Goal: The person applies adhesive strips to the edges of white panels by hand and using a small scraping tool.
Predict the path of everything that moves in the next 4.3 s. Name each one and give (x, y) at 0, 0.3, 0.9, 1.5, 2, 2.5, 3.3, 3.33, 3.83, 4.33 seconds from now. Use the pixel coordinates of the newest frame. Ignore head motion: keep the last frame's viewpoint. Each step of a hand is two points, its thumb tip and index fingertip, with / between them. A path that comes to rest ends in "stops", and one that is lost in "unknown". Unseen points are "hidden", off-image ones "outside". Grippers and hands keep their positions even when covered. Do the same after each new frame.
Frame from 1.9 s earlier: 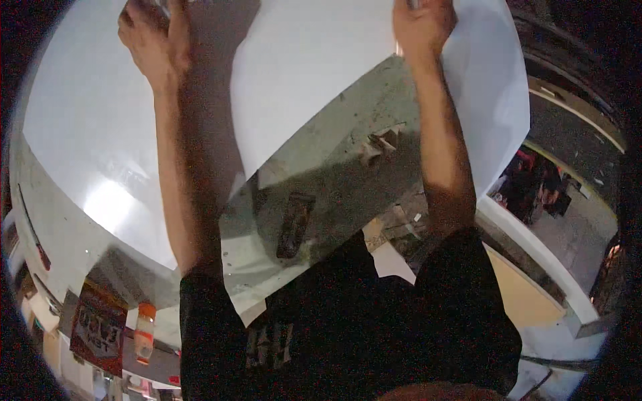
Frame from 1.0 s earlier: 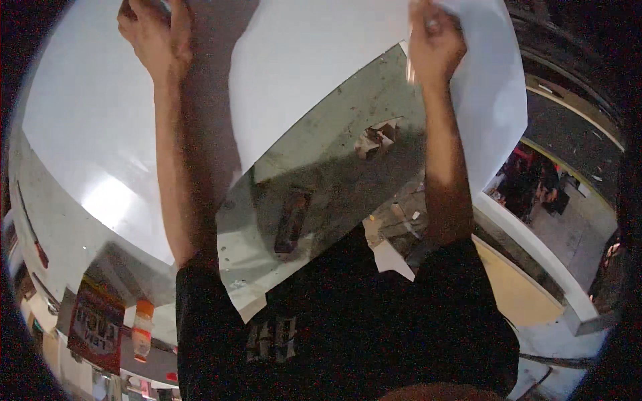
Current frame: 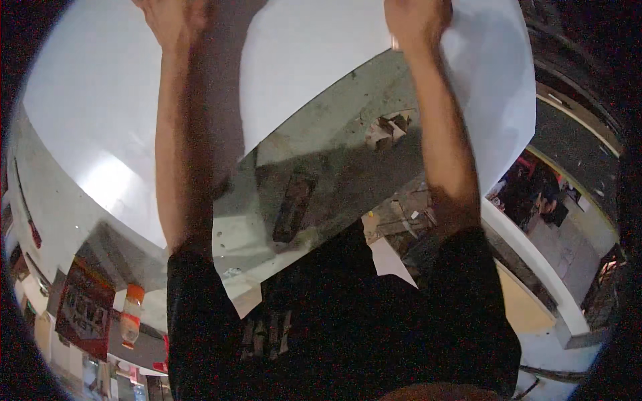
white-faced wooden strip: (391, 15) (372, 24) (404, 44) (411, 36) (416, 30) (401, 49) (362, 42) (367, 36) (406, 33) (350, 81)
right hand: outside (377, 1)/outside (394, 8)/(402, 2) outside (403, 17)/(412, 10) (401, 20)/(406, 15) (371, 12)/(381, 6) (369, 4)/outside outside (335, 47)/(348, 40)

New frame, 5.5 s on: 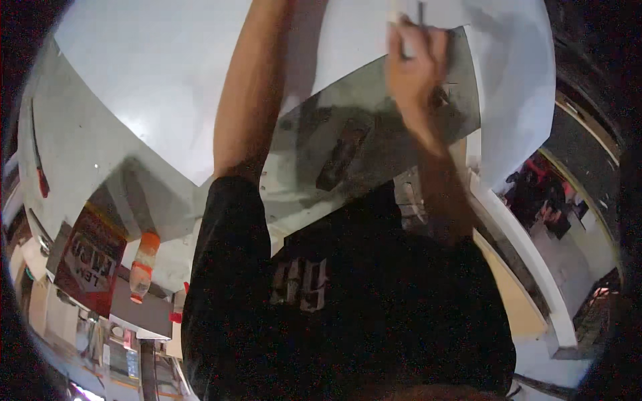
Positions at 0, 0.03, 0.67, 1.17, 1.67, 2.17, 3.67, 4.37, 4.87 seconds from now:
white-faced wooden strip: (393, 42) (385, 42) (495, 28) (488, 12) (471, 41) (362, 63) (267, 59) (132, 154) (116, 163)
right hand: (414, 8)/(427, 5) (401, 5)/(414, 1) (502, 10)/(507, 12) outside/(501, 0) (470, 17)/(474, 22) (354, 35)/(365, 25) (259, 22)/(270, 4) (107, 134)/(109, 110) (368, 141)/(358, 114)

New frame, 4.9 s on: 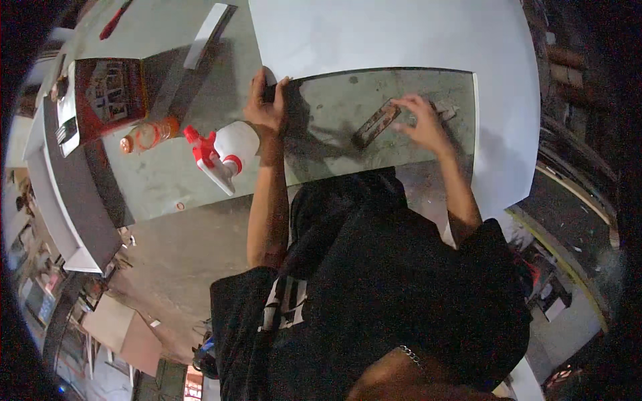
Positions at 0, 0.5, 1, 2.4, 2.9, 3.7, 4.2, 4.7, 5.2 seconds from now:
rusty metal scraper blade: (378, 122) (381, 125) (374, 97) (391, 73) (397, 71) (406, 70) stops
left hand: (283, 82)/(263, 72) (284, 78)/(262, 66) (359, 103)/(351, 114) (387, 71)/(386, 21) (385, 67)/(390, 20) (402, 67)/(406, 23) (406, 67)/(407, 23) (406, 67)/(405, 22) (403, 72)/(408, 20)
right hand: (395, 126)/(395, 102) (387, 128)/(389, 108) (390, 107)/(384, 102) (396, 81)/(378, 84) (404, 77)/(385, 82) (413, 76)/(396, 83) (410, 80)/(397, 89) (412, 77)/(398, 80) (398, 74)/(384, 74)

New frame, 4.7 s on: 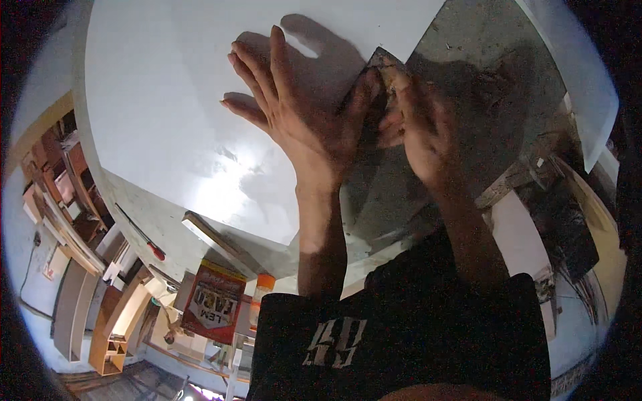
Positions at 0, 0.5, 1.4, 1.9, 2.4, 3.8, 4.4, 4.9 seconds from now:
rusty metal scraper blade: (380, 94) (378, 108) (381, 97) (381, 97) (387, 89) (415, 42) (421, 27) (427, 18)
left hand: (373, 82)/(275, 33) (378, 95)/(270, 32) (389, 80)/(278, 14) (378, 71)/(273, 16) (380, 66)/(280, 7) (415, 32)/outside (411, 13)/outside (422, 6)/outside
right hand: (399, 84)/(386, 95) (374, 127)/(360, 128) (379, 114)/(372, 127) (378, 110)/(377, 123) (390, 96)/(378, 116) (414, 58)/(403, 79) (420, 43)/(407, 69) (429, 26)/(417, 61)

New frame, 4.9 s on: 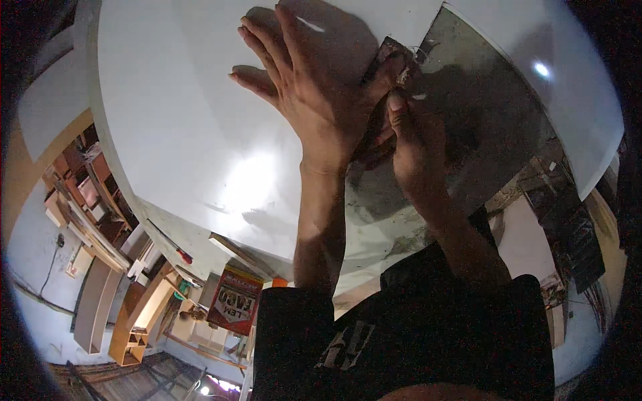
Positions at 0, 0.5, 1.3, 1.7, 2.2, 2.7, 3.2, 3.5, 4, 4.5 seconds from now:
rusty metal scraper blade: (390, 88) (398, 73) (406, 59) (408, 56) (410, 50) (410, 40) (413, 203) (414, 213) (364, 169) (323, 193)
left hand: (388, 71)/(292, 6) (392, 60)/outside (382, 31)/outside unknown
right hand: (392, 96)/(386, 124) (407, 82)/(393, 110) (409, 71)/(398, 97) (411, 69)/(400, 88) (414, 55)/(402, 84) (407, 69)/(404, 59) (426, 210)/(426, 205) (435, 214)/(438, 209) (389, 176)/(338, 165) (353, 169)/(311, 177)

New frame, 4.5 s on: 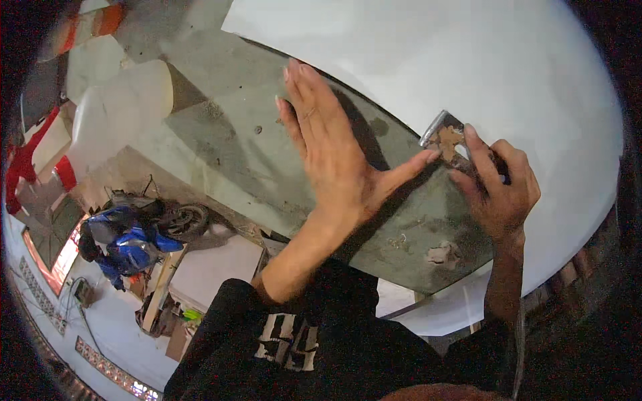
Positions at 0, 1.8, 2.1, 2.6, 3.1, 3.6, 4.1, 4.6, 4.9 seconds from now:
rusty metal scraper blade: (456, 147) (426, 114) (422, 102) (401, 79) (381, 60) (401, 88) (394, 77) (386, 66) (373, 35)
left hand: (420, 156)/(308, 69) (385, 109)/outside (378, 104)/outside (365, 93)/outside (345, 71)/outside (316, 57)/outside (291, 42)/outside (283, 46)/(246, 2) (280, 42)/outside
right hand: (453, 173)/(468, 130) (438, 151)/(440, 109) (431, 141)/(435, 99) (419, 123)/(416, 78) (408, 109)/(397, 56) (411, 127)/(407, 74) (402, 113)/(396, 63) (391, 104)/(384, 47) (390, 79)/(377, 17)

